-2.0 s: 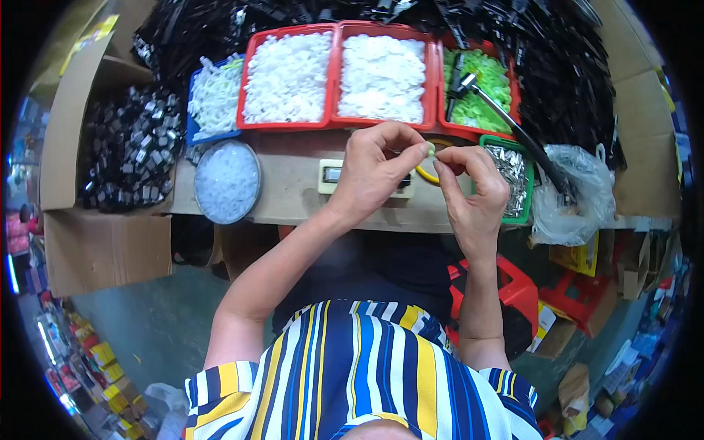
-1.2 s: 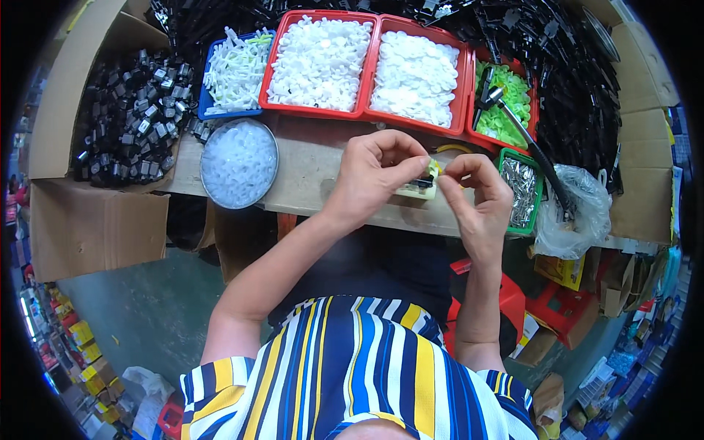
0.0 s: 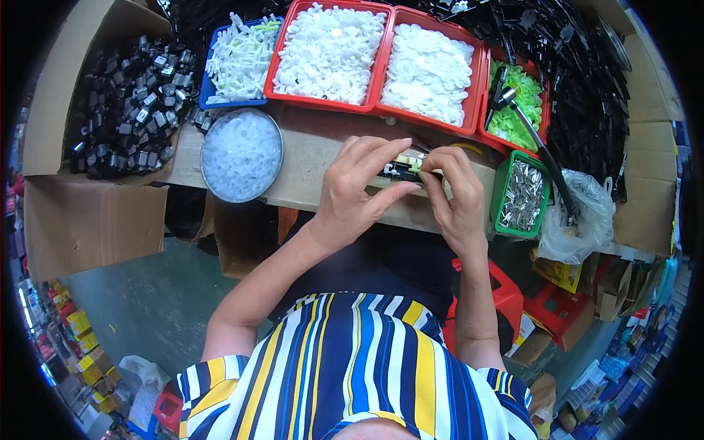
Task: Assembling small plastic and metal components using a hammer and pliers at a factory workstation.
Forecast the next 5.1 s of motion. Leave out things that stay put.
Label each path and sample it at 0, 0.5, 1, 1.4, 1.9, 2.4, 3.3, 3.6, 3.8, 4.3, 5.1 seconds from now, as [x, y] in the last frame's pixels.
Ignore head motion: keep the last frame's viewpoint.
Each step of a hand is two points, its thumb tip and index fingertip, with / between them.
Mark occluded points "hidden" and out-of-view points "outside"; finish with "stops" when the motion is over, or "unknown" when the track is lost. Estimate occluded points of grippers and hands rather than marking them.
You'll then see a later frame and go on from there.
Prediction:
translucent plastic bag of parts: [576, 216] [576, 216] [576, 216] [576, 216] [576, 214] [586, 182] [594, 190] [584, 179] [589, 189] [588, 197] [588, 197]
small green plastic piece: [419, 173] [399, 175] hidden hidden hidden hidden hidden hidden hidden hidden hidden
small gray plastic piece: hidden hidden hidden hidden hidden hidden hidden hidden hidden [609, 187] [514, 187]
left hand: [406, 184]/[408, 149] [388, 195]/[396, 179] [377, 193]/[390, 179] [378, 194]/[392, 178] [374, 193]/[387, 177] [372, 198]/[382, 183] [372, 199]/[383, 180] [367, 202]/[378, 183] [364, 200]/[374, 181] [213, 110]/[207, 98] [241, 80]/[235, 74]
right hand: [425, 175]/[428, 168] [409, 174]/[412, 167] [407, 188]/[400, 167] [540, 211]/[545, 200] [558, 197]/[599, 178] [545, 141]/[588, 123] [576, 179]/[579, 174] [555, 163]/[560, 170] [561, 175]/[567, 171] [603, 183]/[600, 175] [504, 186]/[499, 179]

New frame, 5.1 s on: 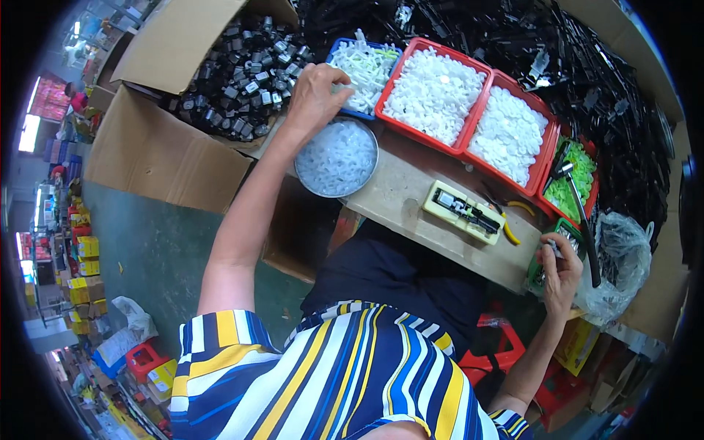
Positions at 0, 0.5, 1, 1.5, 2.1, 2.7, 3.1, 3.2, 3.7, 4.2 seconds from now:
small gray plastic piece: [553, 249] [526, 241] [518, 242] [515, 225] [482, 218] [463, 216] [459, 218] [464, 221] [461, 221] [490, 223]
small white plastic pin: [343, 87] [335, 85] [348, 120] [359, 125] [358, 153] [319, 183] [414, 190] [427, 193] [442, 206] hidden
left hand: [347, 92]/[343, 84] [334, 92]/[338, 79] [344, 126]/[344, 119] [356, 132]/[355, 123] [353, 160]/[352, 150] [321, 190]/[316, 180] [408, 198]/[405, 180] [421, 202]/[420, 183] [435, 213]/[437, 198] [456, 218]/[460, 205]
right hand: [545, 246]/[542, 239] [524, 243]/[525, 231] [520, 245]/[524, 237] [517, 238]/[521, 221] [486, 230]/[490, 216] [468, 225]/[470, 212] [462, 228]/[463, 214] [466, 230]/[468, 218] [469, 235]/[475, 223] [490, 240]/[500, 224]

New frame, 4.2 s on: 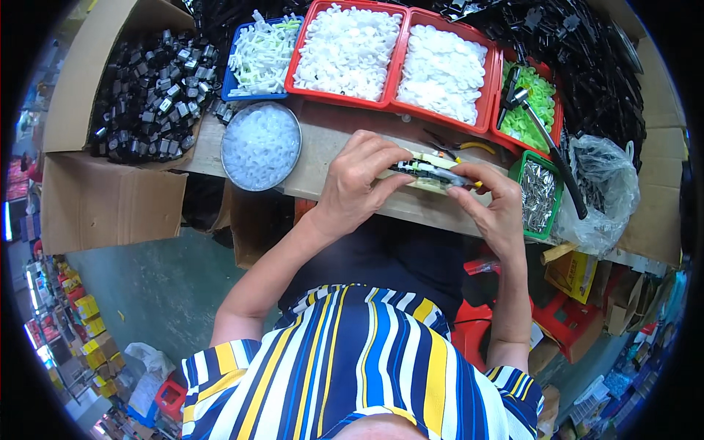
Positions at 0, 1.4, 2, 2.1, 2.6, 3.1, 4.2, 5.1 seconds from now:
black plastic casing cover: [507, 96] [507, 96] [507, 96] [509, 95] [448, 180] [427, 170] stops
left hand: [403, 177]/[403, 162] [415, 174]/[418, 165] [412, 171]/[415, 154] [410, 170]/[412, 152] [414, 133]/[422, 119] [393, 137]/[396, 131] [405, 178]/[408, 161] [409, 181]/[418, 167]
right hand: [449, 192]/[456, 173] [448, 190]/[452, 171] [505, 107]/[517, 97] [509, 106]/[521, 96] [465, 182]/[454, 156] [437, 185]/[442, 161] [495, 145]/[505, 127] [434, 189]/[440, 164]

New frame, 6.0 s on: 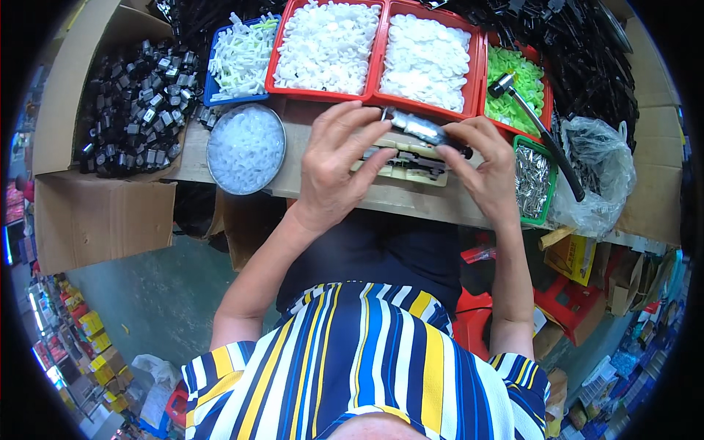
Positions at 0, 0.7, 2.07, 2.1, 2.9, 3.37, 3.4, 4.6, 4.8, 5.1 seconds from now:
small mallet with black handle: [543, 132] [543, 132] [543, 132] [543, 132] [543, 132] [552, 134] [555, 136] [488, 197] [500, 195] [462, 185]
small gray plastic piece: [416, 128] [397, 149] hidden hidden hidden hidden hidden hidden hidden hidden
black plastic casing cover: [427, 132] [406, 154] [403, 158] [402, 158] [410, 161] [413, 160] [412, 159] [413, 160] [405, 156] [404, 157]
left hand: [383, 152]/[385, 124] [357, 154]/[358, 137] [350, 156]/[349, 148] [347, 155]/[346, 148] [392, 175]/[399, 157] [392, 175]/[403, 154] [392, 175]/[403, 154] [396, 179]/[405, 160] [403, 196]/[409, 176] [403, 196]/[411, 176]
right hand: [441, 151]/[448, 131] [423, 165]/[430, 145] [421, 171]/[428, 153] [420, 171]/[427, 152] [451, 153]/[458, 128] [533, 116]/[540, 113] [537, 117]/[544, 114] [474, 188]/[478, 152] [465, 178]/[472, 144] [439, 175]/[438, 135]

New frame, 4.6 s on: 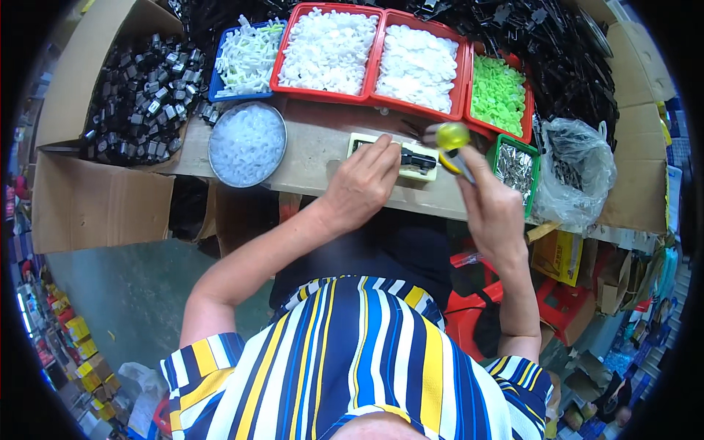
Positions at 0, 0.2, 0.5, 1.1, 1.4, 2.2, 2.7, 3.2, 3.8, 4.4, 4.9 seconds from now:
small mallet with black handle: [475, 185] [487, 180] [451, 172] [458, 198] [468, 176] [471, 198] [507, 167] [529, 110] [532, 117] stops
yellow-handled pliers: [437, 146] [437, 146] [437, 146] [437, 146] [437, 146] [437, 146] [437, 146] [437, 146] [438, 142] [454, 146] [464, 149]
black plastic casing cover: [404, 157] [396, 154] [395, 155] [394, 152] [395, 153] [404, 155] [400, 155] [396, 155] [396, 155] [412, 150] [406, 112]
black plastic casing base with fitted parts: [404, 161] [404, 161] [404, 161] [404, 161] [404, 161] [404, 161] [404, 161] [404, 161] [404, 161] [412, 150] [405, 112]
left hand: [388, 176]/[396, 157] [394, 192]/[400, 173] [395, 192]/[402, 173] [370, 179]/[376, 161] [371, 181]/[375, 163] [391, 164]/[394, 149] [384, 173]/[388, 152] [278, 218]/[268, 207] [344, 196]/[346, 171] [400, 159]/[401, 147] [412, 136]/[395, 111]
right hand: [462, 180]/[465, 146] [454, 170]/[459, 137] [430, 167]/[429, 129] [443, 187]/[446, 160] [448, 173]/[451, 143] [467, 190]/[470, 171] [495, 158]/[496, 140] [523, 106]/[527, 94] [453, 163]/[456, 155] [453, 163]/[445, 138] [466, 149]/[468, 144]

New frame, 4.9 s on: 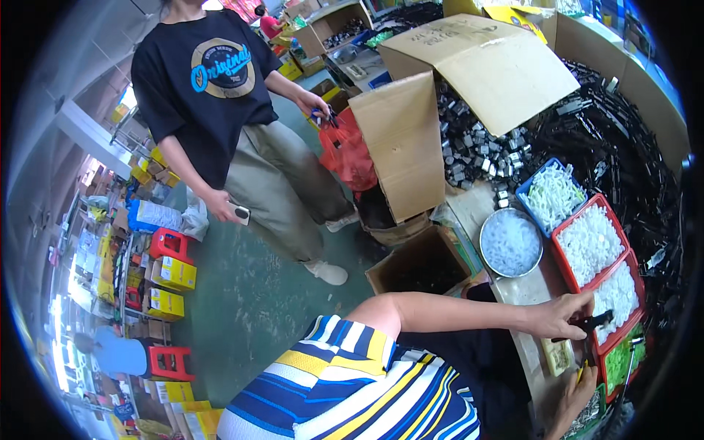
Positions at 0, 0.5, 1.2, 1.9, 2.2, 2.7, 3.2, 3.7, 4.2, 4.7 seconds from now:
yellow-handled pliers: [580, 374] [594, 368] [590, 371] [571, 365] [567, 376] [567, 378] [557, 381] [558, 381] [567, 371] [577, 358]
black plastic casing cover: [590, 322] [589, 303] [568, 311] [559, 330] [543, 350] [559, 346] [547, 352] [556, 354] [518, 328] hidden
black plastic casing base with fitted parts: [590, 322] [589, 303] [568, 311] [560, 330] [544, 350] [560, 346] [548, 352] [557, 354] [519, 328] hidden
left hand: [578, 339]/[585, 316] [599, 331]/[590, 319] [579, 329]/[564, 327] [568, 344]/[557, 338] [566, 340]/[539, 361] [561, 359]/[554, 346] [555, 358]/[533, 364] [558, 370]/[548, 359] [516, 343]/[511, 331] [491, 325]/[494, 315]
right hand: [578, 376]/[582, 374] [588, 389]/[602, 358] [565, 388]/[569, 368] [558, 381]/[565, 374] [553, 392]/[560, 389] [551, 393]/[558, 389] [546, 395]/[552, 392] [544, 399]/[557, 380] [552, 391]/[564, 378] [571, 370]/[582, 360]

